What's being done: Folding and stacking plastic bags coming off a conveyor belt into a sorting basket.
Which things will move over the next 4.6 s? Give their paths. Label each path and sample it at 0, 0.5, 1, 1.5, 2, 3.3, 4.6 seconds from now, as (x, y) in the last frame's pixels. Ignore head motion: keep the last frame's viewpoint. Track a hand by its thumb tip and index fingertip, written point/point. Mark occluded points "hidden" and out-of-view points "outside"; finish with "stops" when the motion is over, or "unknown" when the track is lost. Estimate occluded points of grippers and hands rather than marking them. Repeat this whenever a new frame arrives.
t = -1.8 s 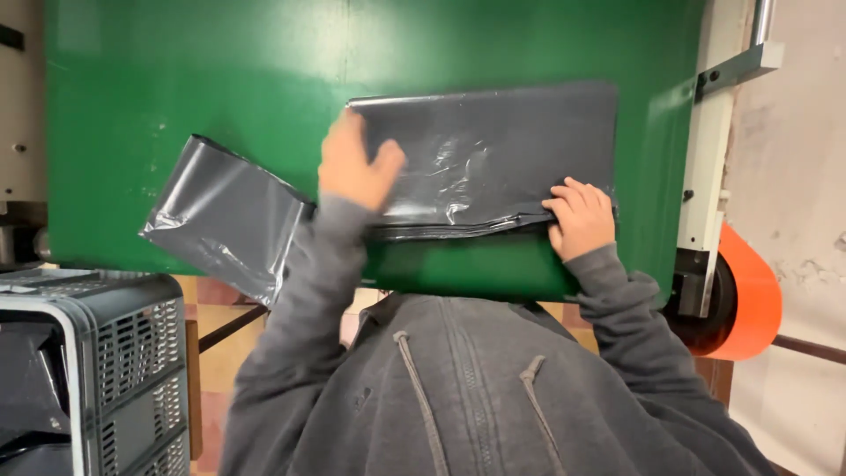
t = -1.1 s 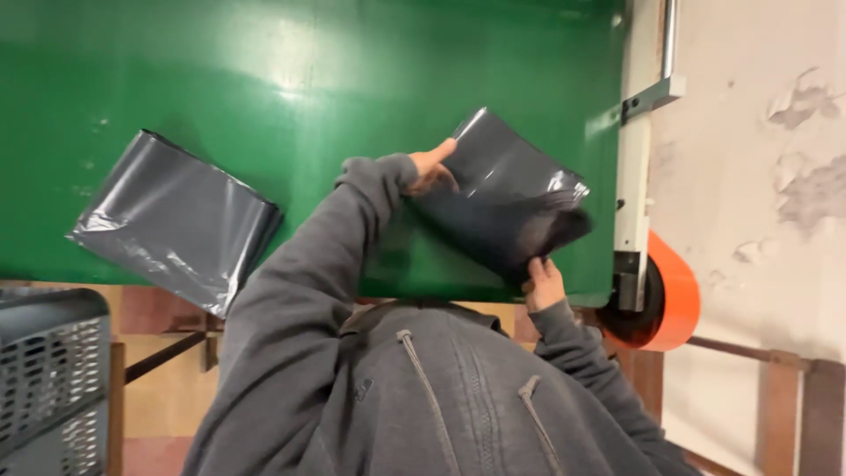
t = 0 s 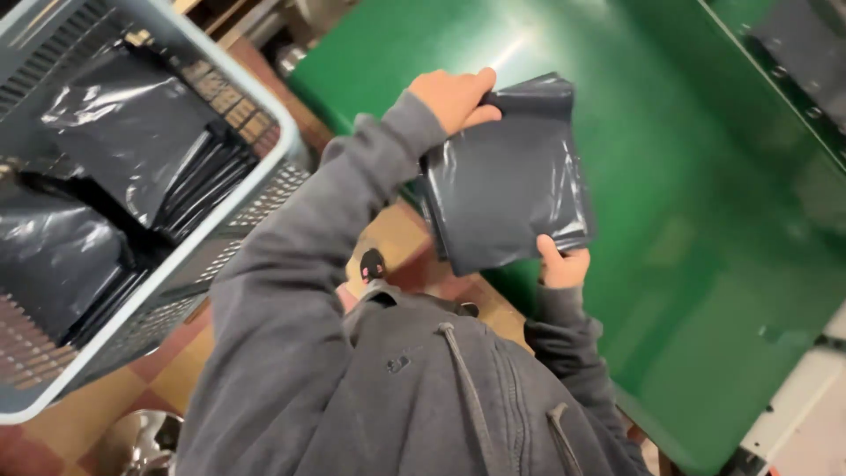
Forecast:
black plastic bag bundle: (506, 178) (492, 235) (255, 261) (209, 350) (230, 380) (127, 206) (127, 206)
black plastic bag bundle: hidden hidden hidden hidden hidden (485, 252) (639, 217)
left hand: (502, 118)/(482, 94) (488, 184)/(479, 171) (69, 286)/(19, 269) (142, 374)/(130, 376) (195, 378)/(152, 352) (369, 348)/(377, 347) (697, 233)/(722, 184)
right hand: (550, 243)/(555, 246) (527, 269)/(570, 245) (302, 289)/(310, 272) (236, 341)/(256, 323) (267, 370)/(282, 334) outside (599, 328)/(611, 320)

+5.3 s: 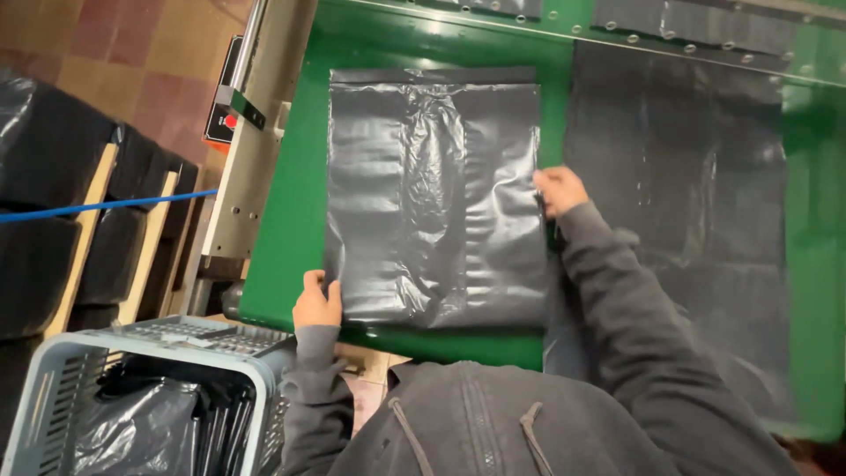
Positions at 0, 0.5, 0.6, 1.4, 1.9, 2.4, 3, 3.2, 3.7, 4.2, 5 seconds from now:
black plastic bag bundle: (436, 201) (438, 189) (435, 190) (430, 283) (441, 292) (473, 310) (418, 298) stops
black plastic bag bundle: (681, 231) (681, 231) (681, 231) (681, 231) (681, 231) (681, 231) (628, 275) (626, 265) (656, 256) (637, 189) (644, 219)
left hand: (336, 285)/(322, 279) (333, 268)/(315, 261) (339, 260)/(318, 237) (315, 215)/(311, 220) (381, 392)/(372, 383) (414, 308)/(401, 306) (574, 311)/(585, 272) (583, 287)/(573, 264) (557, 193)/(556, 196) (569, 276)/(551, 270) (621, 170)/(636, 166)
right hand: (532, 177)/(538, 182) (508, 93)/(527, 46) (501, 98)/(518, 57) (504, 345)/(499, 340) (404, 404)/(399, 362) (520, 363)/(509, 357) (750, 319)/(765, 282) (751, 315)/(767, 297) outside (758, 74)/(765, 58) (793, 127)/(797, 104)

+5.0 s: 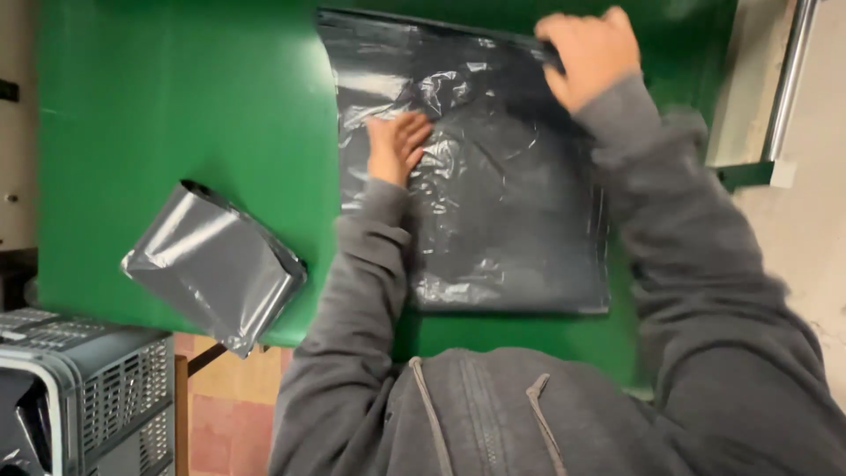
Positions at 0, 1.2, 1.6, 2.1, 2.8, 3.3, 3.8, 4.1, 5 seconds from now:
black plastic bag bundle: (476, 165) (542, 235) (577, 227) (498, 256) (387, 251) (341, 388) outside outside outside
left hand: (381, 120)/(419, 112) (484, 194)/(485, 243) (514, 215)/(497, 206) (333, 412)/(339, 392) (303, 258)/(280, 249) outside outside outside outside
right hand: (549, 67)/(546, 38) (564, 330)/(557, 328) (609, 290)/(577, 282) (501, 291)/(513, 255) (401, 311)/(410, 284) outside/(337, 460) outside outside (419, 434)/(414, 424)

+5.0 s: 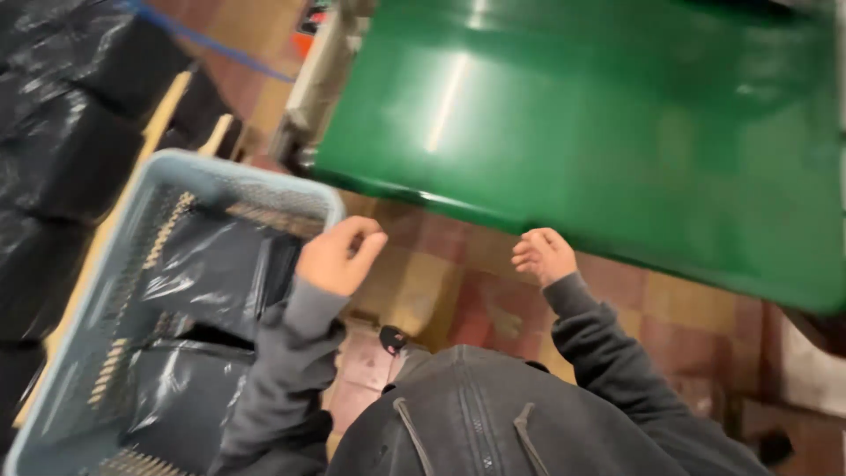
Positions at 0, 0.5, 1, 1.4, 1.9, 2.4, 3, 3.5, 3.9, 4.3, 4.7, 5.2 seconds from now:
black plastic bag bundle: hidden (553, 68) (553, 68) (556, 3) outside outside outside outside outside (506, 51) (504, 114) (454, 137)
black plastic bag bundle: hidden (790, 98) (790, 98) (690, 101) (697, 82) stops
left hand: (378, 245)/(373, 240) (452, 196)/(456, 208) (402, 176)/(412, 191) (446, 167)/(449, 161) outside (403, 71)/(386, 83) outside outside outside (435, 119)/(429, 92) (488, 122)/(482, 140) (420, 119)/(407, 116)
right hand: (532, 239)/(524, 238) (647, 252)/(639, 253) (660, 228)/(640, 229) (750, 242)/(742, 233) (602, 42)/(593, 47) (560, 96)/(561, 98) outside outside (579, 6)/outside (552, 109)/(549, 84) (500, 167)/(488, 155) (596, 136)/(583, 133)

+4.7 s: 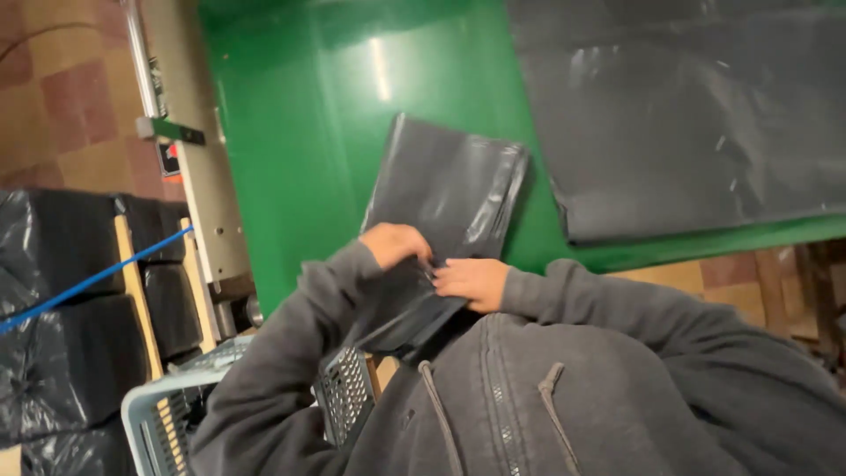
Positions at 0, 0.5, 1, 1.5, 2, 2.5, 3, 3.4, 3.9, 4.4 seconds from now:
black plastic bag bundle: (436, 225) (401, 232) (413, 185) stops
black plastic bag bundle: (687, 112) (687, 112) (653, 42) outside outside outside (702, 36) (728, 45) (765, 64) (798, 48)
left hand: (422, 244)/(426, 257) (356, 243)/(343, 239) (538, 162)/(519, 136) (544, 125)/(515, 120) (545, 152)/(523, 145) outside (488, 46)/(509, 52) (641, 181)/(641, 152) (696, 14)/(676, 80) (714, 18)/(698, 6)
right hand: (455, 295)/(436, 287) (548, 225)/(533, 215) (746, 41)/(766, 1) outside outside outside (822, 65)/(792, 56) (769, 133)/(754, 90) (791, 160)/(792, 164) (832, 104)/(807, 107)

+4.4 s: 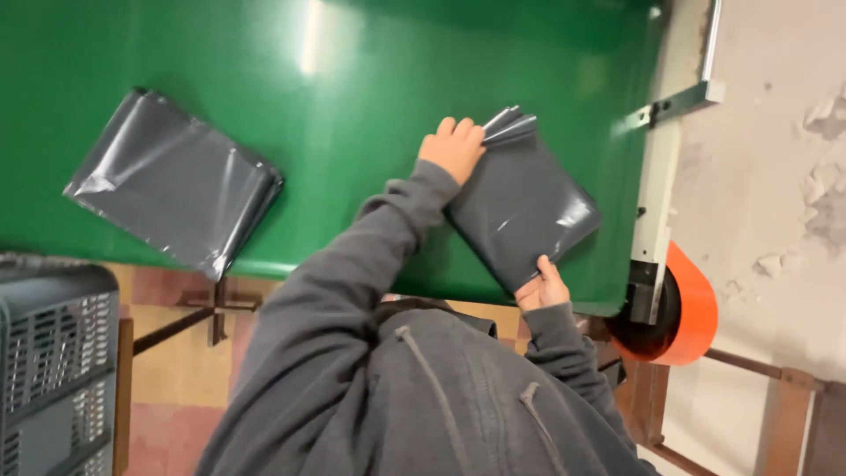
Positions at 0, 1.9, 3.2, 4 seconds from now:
black plastic bag bundle: (524, 201) outside outside outside
right hand: (548, 251)/(536, 247) outside/(126, 468) (354, 361)/(351, 352) (483, 318)/(481, 313)

